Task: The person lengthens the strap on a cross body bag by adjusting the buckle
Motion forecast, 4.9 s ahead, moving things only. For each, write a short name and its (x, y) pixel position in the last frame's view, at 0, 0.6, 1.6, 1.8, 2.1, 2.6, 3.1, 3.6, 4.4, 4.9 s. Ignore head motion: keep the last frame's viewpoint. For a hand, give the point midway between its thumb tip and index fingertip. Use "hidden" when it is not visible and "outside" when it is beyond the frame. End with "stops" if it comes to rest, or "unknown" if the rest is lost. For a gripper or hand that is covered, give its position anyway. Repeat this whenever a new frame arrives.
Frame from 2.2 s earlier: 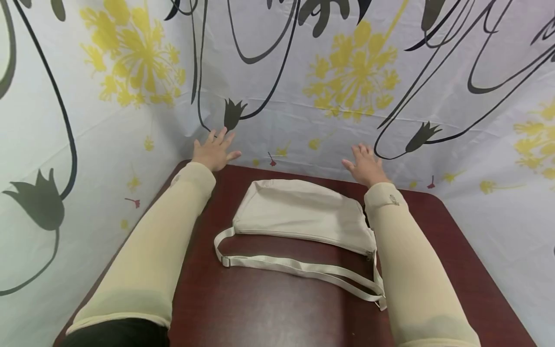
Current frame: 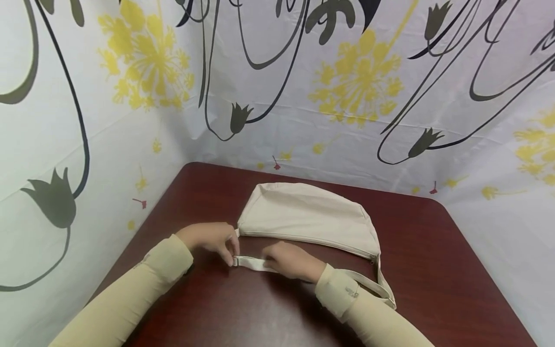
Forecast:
left hand: (239, 263) (244, 250) (239, 242) (239, 240) (239, 242) (239, 245) (241, 244) (243, 244) (246, 241) (248, 239)
right hand: (269, 265) (297, 259) (353, 265) (363, 262) (369, 261) (370, 260) (369, 260) (358, 255) (271, 240) (258, 241)

